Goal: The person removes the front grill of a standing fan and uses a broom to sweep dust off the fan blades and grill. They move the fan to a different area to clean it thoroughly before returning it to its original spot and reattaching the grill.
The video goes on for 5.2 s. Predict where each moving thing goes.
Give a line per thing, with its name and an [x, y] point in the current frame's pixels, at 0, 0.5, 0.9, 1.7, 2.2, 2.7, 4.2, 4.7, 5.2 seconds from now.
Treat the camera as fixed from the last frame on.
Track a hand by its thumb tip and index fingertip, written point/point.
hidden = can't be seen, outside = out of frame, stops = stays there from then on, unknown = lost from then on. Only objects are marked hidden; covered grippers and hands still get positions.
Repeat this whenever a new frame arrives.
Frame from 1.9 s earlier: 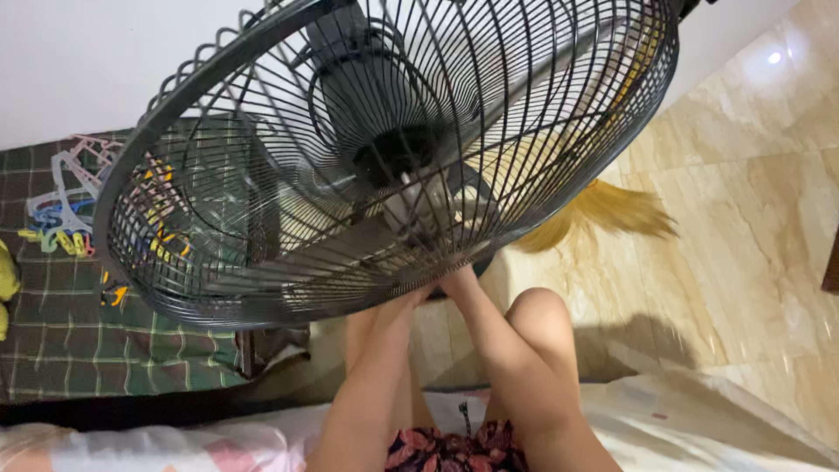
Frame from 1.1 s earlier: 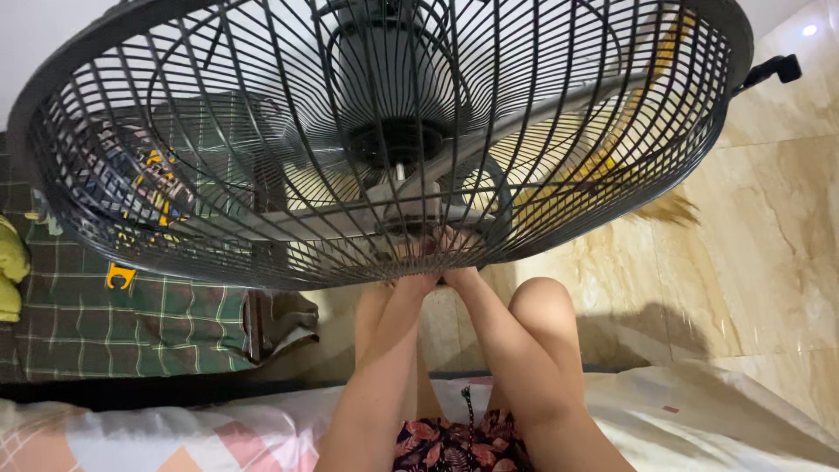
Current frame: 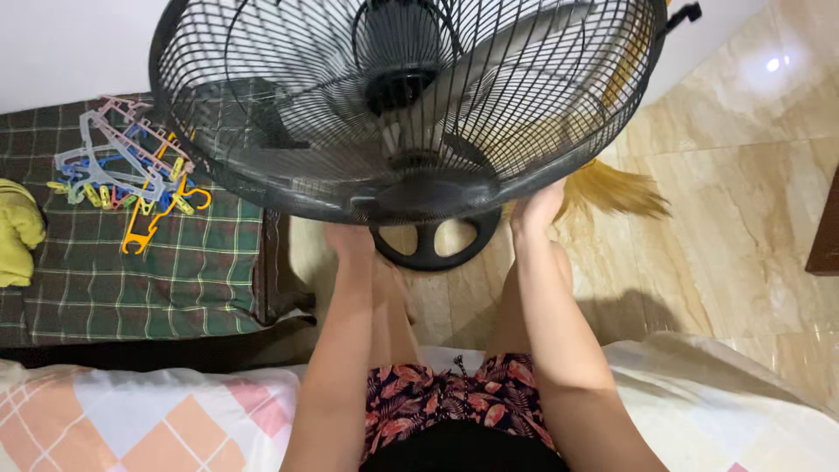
black wire front fan grill: [413, 151] [422, 146] [423, 146] [422, 142] [426, 135] [410, 138] [439, 141] [460, 160] [544, 237]
black standing fan: [400, 94] [408, 88] [406, 92] [406, 86] [408, 84] [403, 93] [407, 99] [410, 129] [410, 129]
left hand: [327, 204]/[332, 188] [328, 215]/[342, 203] [328, 207]/[334, 194] [336, 207]/[339, 201] [262, 210]/[276, 191] [166, 169]/[186, 138] [157, 121]/[185, 89] [159, 147]/[168, 106] [338, 272]/[318, 245]
right hand: [567, 167]/[547, 158] [565, 170]/[548, 159] [568, 167]/[555, 155] [576, 159]/[564, 151] [718, 92]/[712, 72] [680, 2]/[664, 32] outside outside [814, 138]/[753, 129]

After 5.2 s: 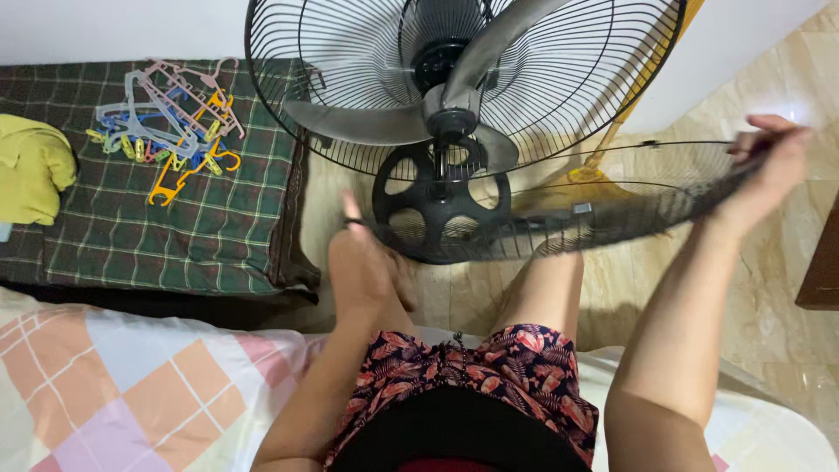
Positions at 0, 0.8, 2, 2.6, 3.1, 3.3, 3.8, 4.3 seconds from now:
black wire front fan grill: [557, 210] [675, 251] [711, 231] [597, 213] [523, 221] [461, 225] [431, 212] [414, 210]
black standing fan: [448, 92] [448, 92] [448, 92] [448, 92] [449, 100] [450, 85] [455, 84] [458, 124]
left hand: [364, 225]/[346, 201] [497, 226]/[517, 215] [702, 241]/[685, 189] [530, 192]/[510, 196] [451, 218]/[440, 223] [439, 225]/[425, 229] [436, 236]/[425, 234] [421, 238]/[410, 241]
right hand: [805, 139]/[753, 132] outside [756, 177]/[736, 179] [775, 146]/[756, 132] [541, 96]/[527, 99] [502, 99]/[491, 111] [474, 137]/[478, 138] [485, 184]/[480, 162]

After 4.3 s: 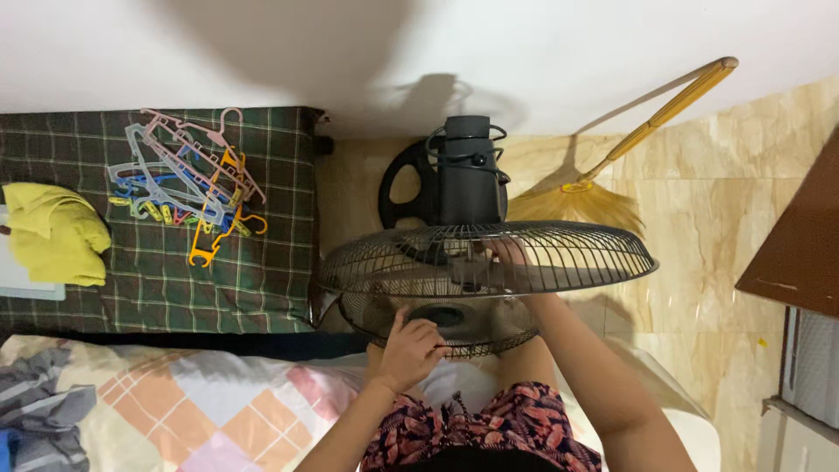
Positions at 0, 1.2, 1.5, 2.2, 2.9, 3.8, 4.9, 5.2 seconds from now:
black wire front fan grill: [439, 319] [569, 334] [646, 336] outside outside outside outside outside
black standing fan: [469, 223] [456, 203] stops
left hand: [447, 349]/[438, 346] [568, 369]/[552, 365] [578, 355]/[569, 346] outside/[832, 318] outside outside outside outside
right hand: [490, 256]/[486, 236] [666, 324]/[680, 342] [732, 334]/[735, 342] [767, 331]/[819, 337] outside outside outside outside

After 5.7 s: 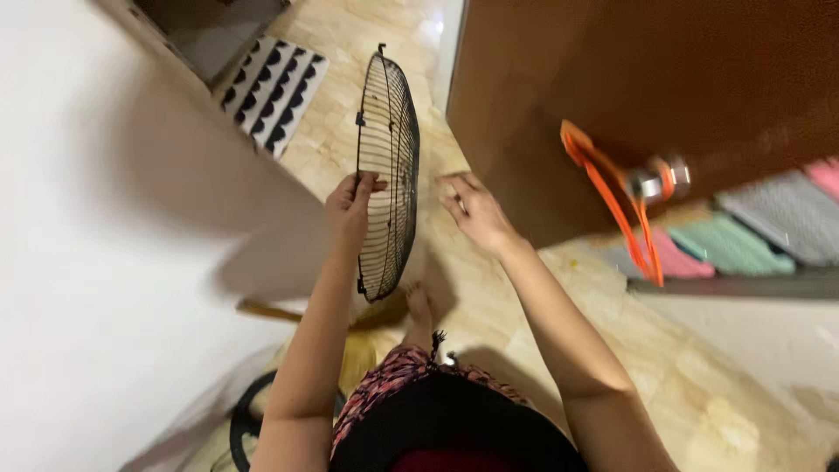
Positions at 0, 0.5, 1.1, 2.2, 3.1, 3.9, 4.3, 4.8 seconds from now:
black wire front fan grill: [388, 177] [343, 16] outside outside outside outside outside outside
left hand: [368, 178]/[377, 177] [328, 23]/[335, 29] outside outside outside outside outside outside
right hand: [443, 201]/[441, 183] [419, 89]/[419, 75] outside outside outside outside outside outside

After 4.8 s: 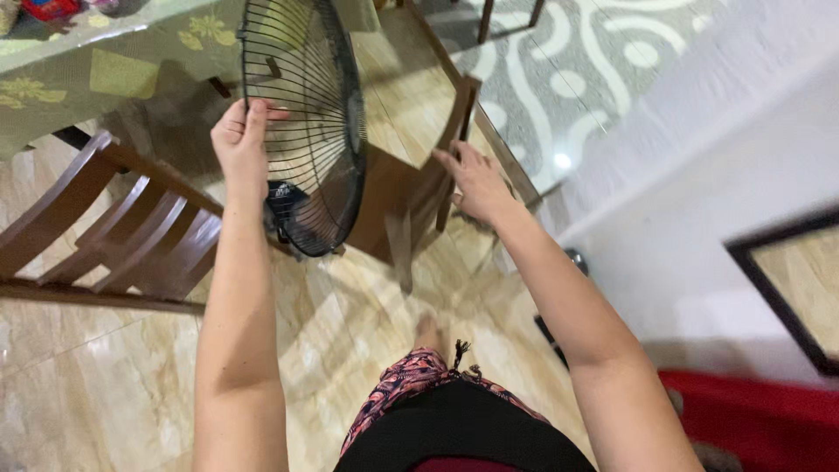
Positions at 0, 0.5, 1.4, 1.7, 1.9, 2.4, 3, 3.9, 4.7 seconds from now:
black wire front fan grill: [305, 118] [351, 3] [356, 10] outside outside outside outside outside outside
short worn straw broom: hidden outside outside outside outside outside outside outside [407, 25]
left hand: [259, 102]/[273, 106] [328, 6]/[336, 9] [348, 5]/[352, 14] outside/[372, 1] outside outside outside outside outside
right hand: [459, 200]/[439, 157] [446, 87]/[431, 77] [412, 107]/[404, 107] [416, 81]/[409, 82] [430, 53]/[423, 53] outside outside outside outside

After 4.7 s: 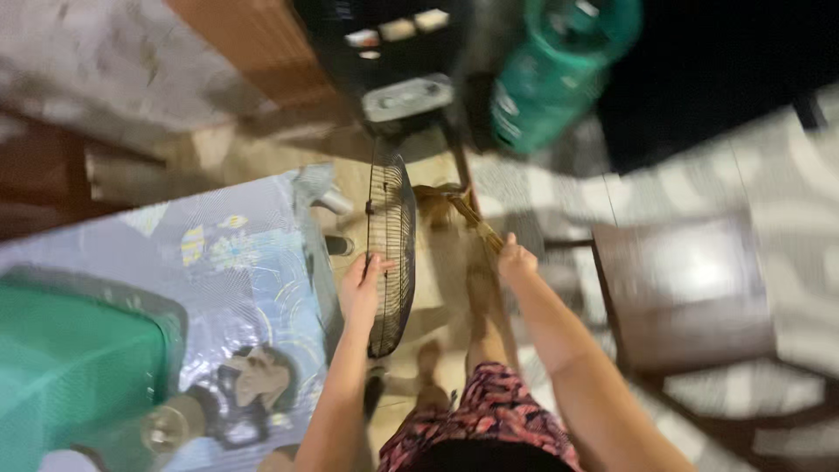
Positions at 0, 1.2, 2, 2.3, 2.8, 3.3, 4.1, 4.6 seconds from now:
black wire front fan grill: [391, 249] outside outside outside outside outside outside outside
short worn straw broom: [472, 220] outside outside outside outside outside outside outside
left hand: [375, 258]/[381, 254] [557, 471]/[558, 464] outside outside outside outside outside outside
right hand: [493, 245]/[506, 243] outside outside outside outside outside outside outside

